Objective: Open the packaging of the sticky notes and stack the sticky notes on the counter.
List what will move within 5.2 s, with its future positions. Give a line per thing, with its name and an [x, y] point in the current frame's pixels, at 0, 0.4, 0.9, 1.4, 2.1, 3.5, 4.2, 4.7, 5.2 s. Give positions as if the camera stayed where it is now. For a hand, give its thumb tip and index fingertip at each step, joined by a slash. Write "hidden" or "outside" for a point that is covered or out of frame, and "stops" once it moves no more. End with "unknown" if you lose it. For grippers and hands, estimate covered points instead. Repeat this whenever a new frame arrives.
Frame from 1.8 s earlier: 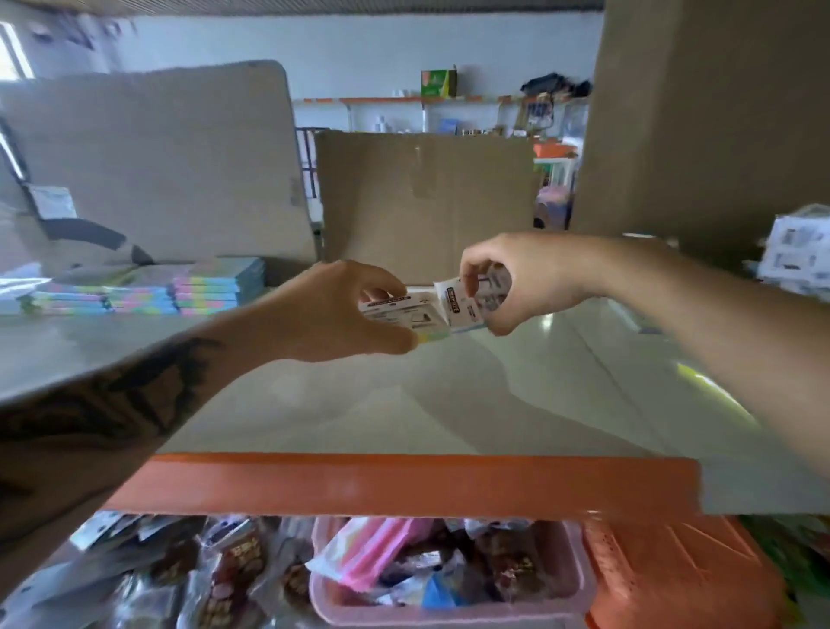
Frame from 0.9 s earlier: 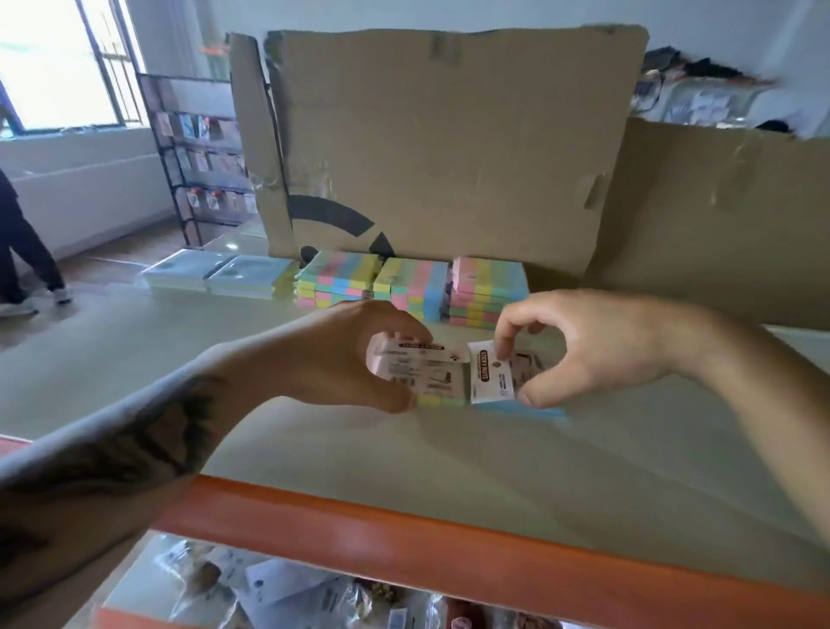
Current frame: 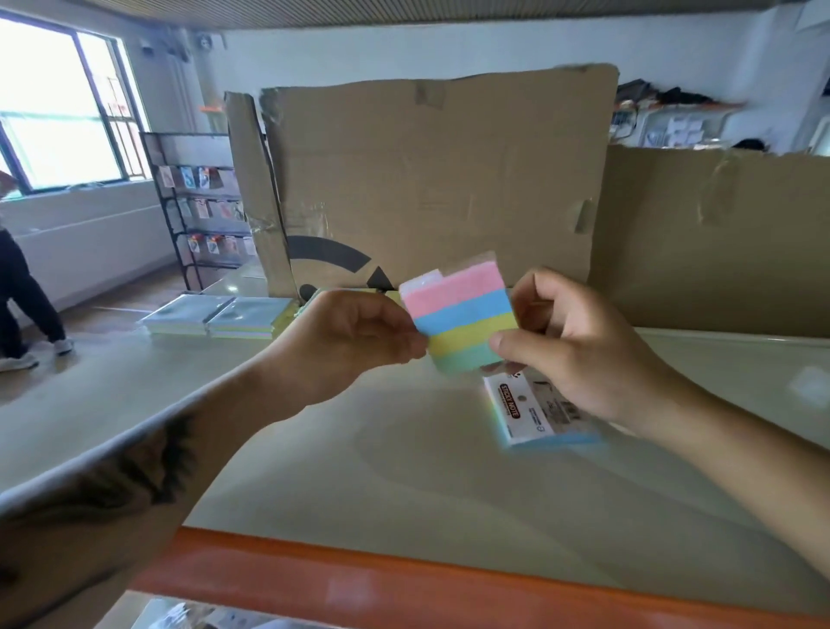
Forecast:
striped sticky note pack: [459, 315] [462, 313] [438, 300] [405, 302] [415, 304] hidden [413, 299] stops
striped sticky note pack: [538, 410] [538, 410] [538, 410] [538, 410] [544, 396] [492, 352] [390, 322] [362, 306] [342, 295]
left hand: [421, 359]/[412, 342] [467, 358]/[440, 322] [433, 370]/[421, 270] [365, 336]/[400, 268] [415, 320]/[421, 295] [465, 310]/[466, 327] [371, 374]/[390, 284] unknown
right hand: [488, 347]/[507, 328] [469, 352]/[488, 340] [452, 362]/[447, 358] [453, 451]/[442, 408] [511, 452]/[480, 375] [498, 401]/[492, 322] [462, 415]/[457, 287] [467, 471]/[437, 384] [466, 469]/[441, 396]

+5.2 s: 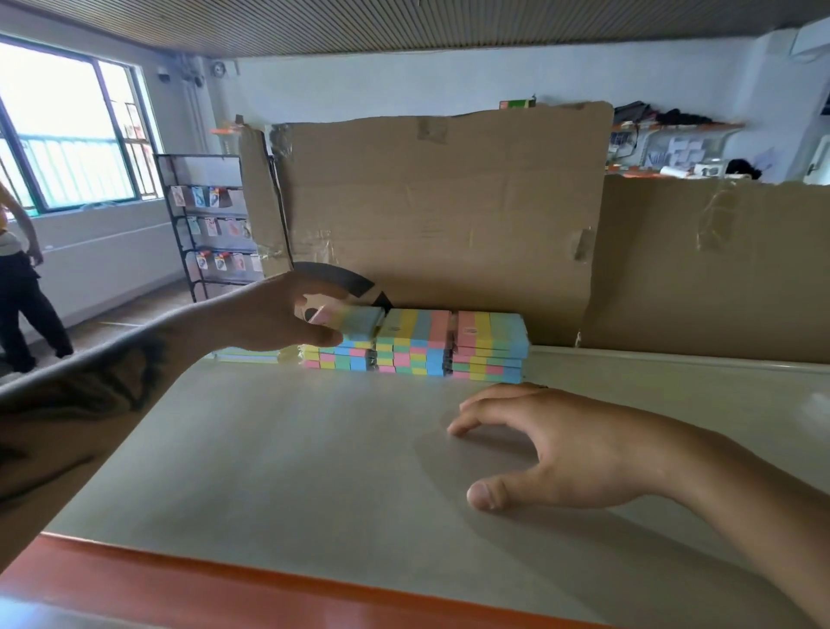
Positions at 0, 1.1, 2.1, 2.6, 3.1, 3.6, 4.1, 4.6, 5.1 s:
blue sticky note pack: hidden outside outside outside [522, 445] [370, 466] [397, 437] [410, 415] [380, 395]
striped sticky note pack: hidden outside outside outside [651, 479] [499, 475] stops
left hand: [345, 342]/[348, 303] outside/[769, 415] outside outside [518, 475]/[468, 397] [392, 515]/[380, 402] [381, 450]/[373, 438] [370, 422]/[366, 395] [432, 475]/[373, 371]
right hand: [467, 500]/[443, 424] outside outside outside [684, 542]/[610, 457] [412, 510]/[405, 419] [416, 402]/[453, 439] [430, 426]/[469, 407] [377, 396]/[380, 407]

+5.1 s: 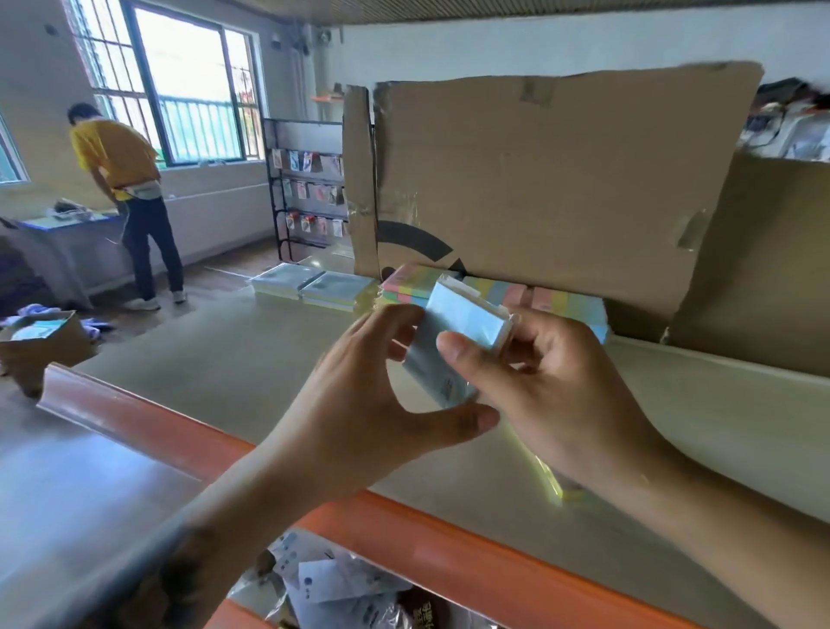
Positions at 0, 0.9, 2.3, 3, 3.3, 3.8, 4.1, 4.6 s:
blue sticky note pack: [454, 340] [277, 265] stops
striped sticky note pack: [555, 473] [555, 473] [555, 473] [517, 419] [550, 432] [523, 388] [487, 361] [427, 293]
left hand: [493, 424]/[447, 322] [248, 275]/[281, 243] [290, 305]/[322, 249] [510, 443]/[542, 412] [519, 408]/[501, 416] [505, 374]/[503, 392] [490, 404]/[500, 326] [418, 350]/[445, 282]
right hand: [450, 341]/[449, 355] [236, 384]/[287, 349] [299, 393]/[328, 363] [529, 440]/[552, 446] [564, 366]/[589, 424] [551, 362]/[539, 384] [521, 369]/[522, 375] [437, 342]/[468, 370]

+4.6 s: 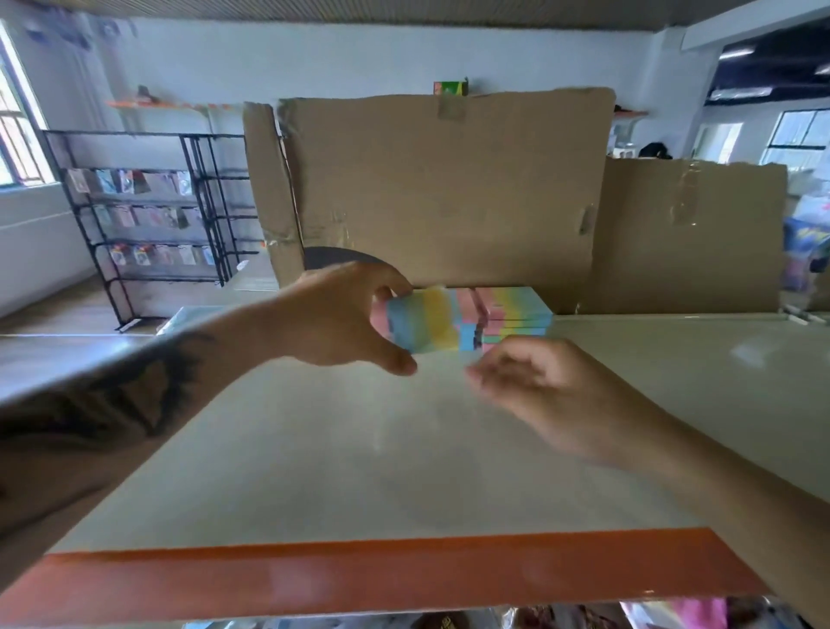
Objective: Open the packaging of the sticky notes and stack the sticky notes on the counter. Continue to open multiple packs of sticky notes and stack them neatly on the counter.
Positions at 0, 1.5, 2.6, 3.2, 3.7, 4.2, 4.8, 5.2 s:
striped sticky note pack: [419, 319] [370, 299] stops
striped sticky note pack: outside outside outside outside outside outside [620, 345] [551, 358]
blue sticky note pack: outside outside outside outside outside outside [655, 334] [603, 358]
left hand: [425, 378]/[414, 302] [561, 406]/[522, 338] outside outside outside outside [624, 327]/[618, 311] [555, 333]/[559, 329]
right hand: [463, 367]/[473, 384] [610, 485]/[570, 408] outside outside outside outside [705, 330]/[700, 319] [621, 349]/[624, 336]

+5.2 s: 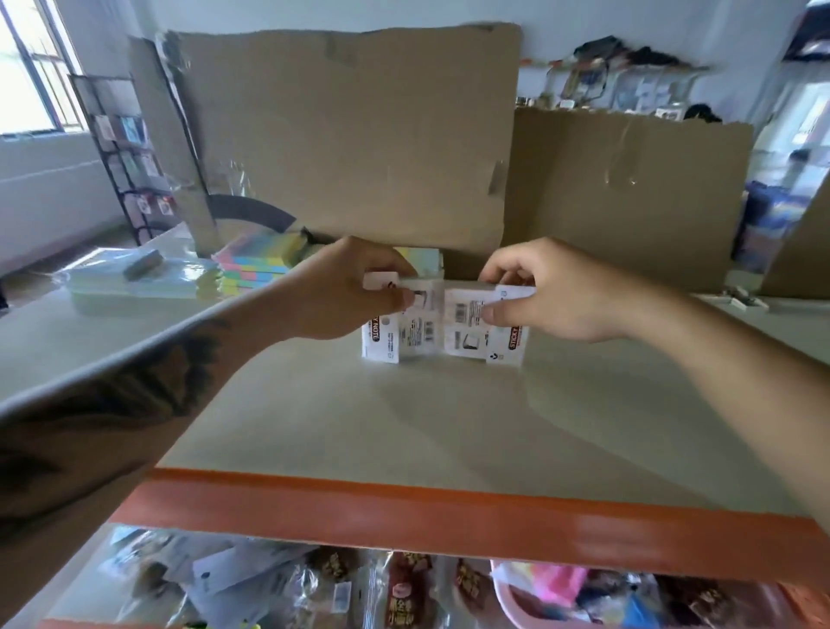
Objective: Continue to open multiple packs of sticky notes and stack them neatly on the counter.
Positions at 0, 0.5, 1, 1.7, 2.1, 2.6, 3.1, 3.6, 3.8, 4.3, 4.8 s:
striped sticky note pack: [402, 318] [408, 358] [411, 364] [411, 364] [411, 364] [411, 364] [411, 364] [411, 364] [411, 364] [411, 364] [390, 359]
blue sticky note pack: [486, 324] [497, 318] [519, 261] [466, 272] [454, 314] [215, 301] [156, 252] [159, 263] stops
left hand: [412, 293]/[417, 289] [431, 333]/[432, 325] [477, 258]/[471, 258] [472, 315]/[448, 218] [438, 354]/[461, 262] [204, 354]/[230, 269] [141, 285]/[161, 234] [138, 292]/[181, 259] [152, 299]/[189, 256] [166, 280]/[183, 238] [321, 357]/[346, 315]
right hand: [476, 313]/[481, 301] [492, 300]/[490, 294] [518, 250]/[491, 268] [484, 285]/[481, 257] [485, 297]/[452, 285] [235, 264]/[249, 244] [116, 394]/[157, 341] [123, 395]/[164, 347] [126, 396]/[165, 346] [148, 396]/[182, 363] [347, 377]/[370, 358]

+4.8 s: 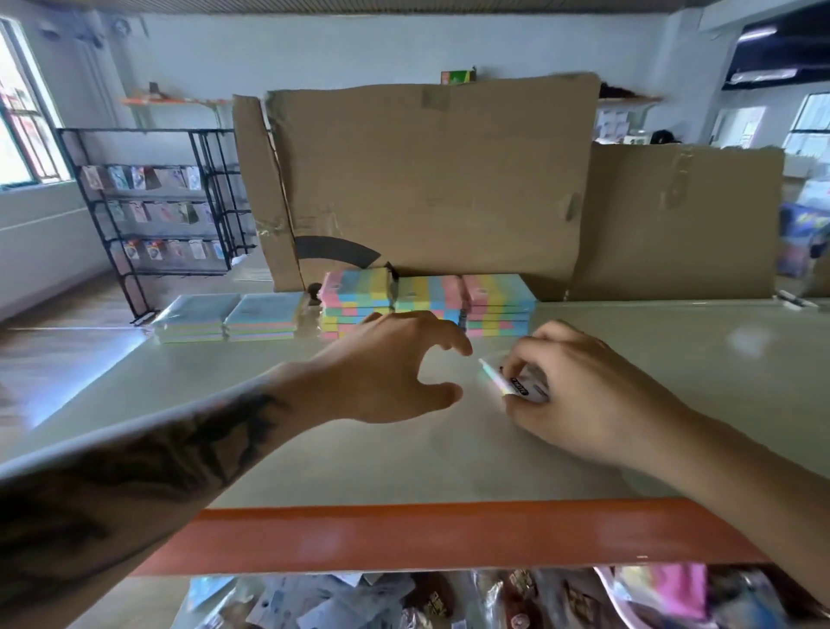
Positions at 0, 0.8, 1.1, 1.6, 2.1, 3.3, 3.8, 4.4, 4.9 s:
striped sticky note pack: [516, 381] [481, 353] [473, 339] [429, 283] [429, 286] hidden hidden hidden [429, 280]
left hand: [464, 384]/[475, 342] [466, 337]/[450, 360] [450, 370]/[429, 367] [384, 415]/[381, 354] [389, 417]/[384, 360] outside outside outside outside
right hand: [497, 401]/[508, 382] [479, 407]/[474, 320] [464, 396]/[449, 326] [422, 307]/[414, 287] [420, 312]/[412, 276] outside outside outside outside

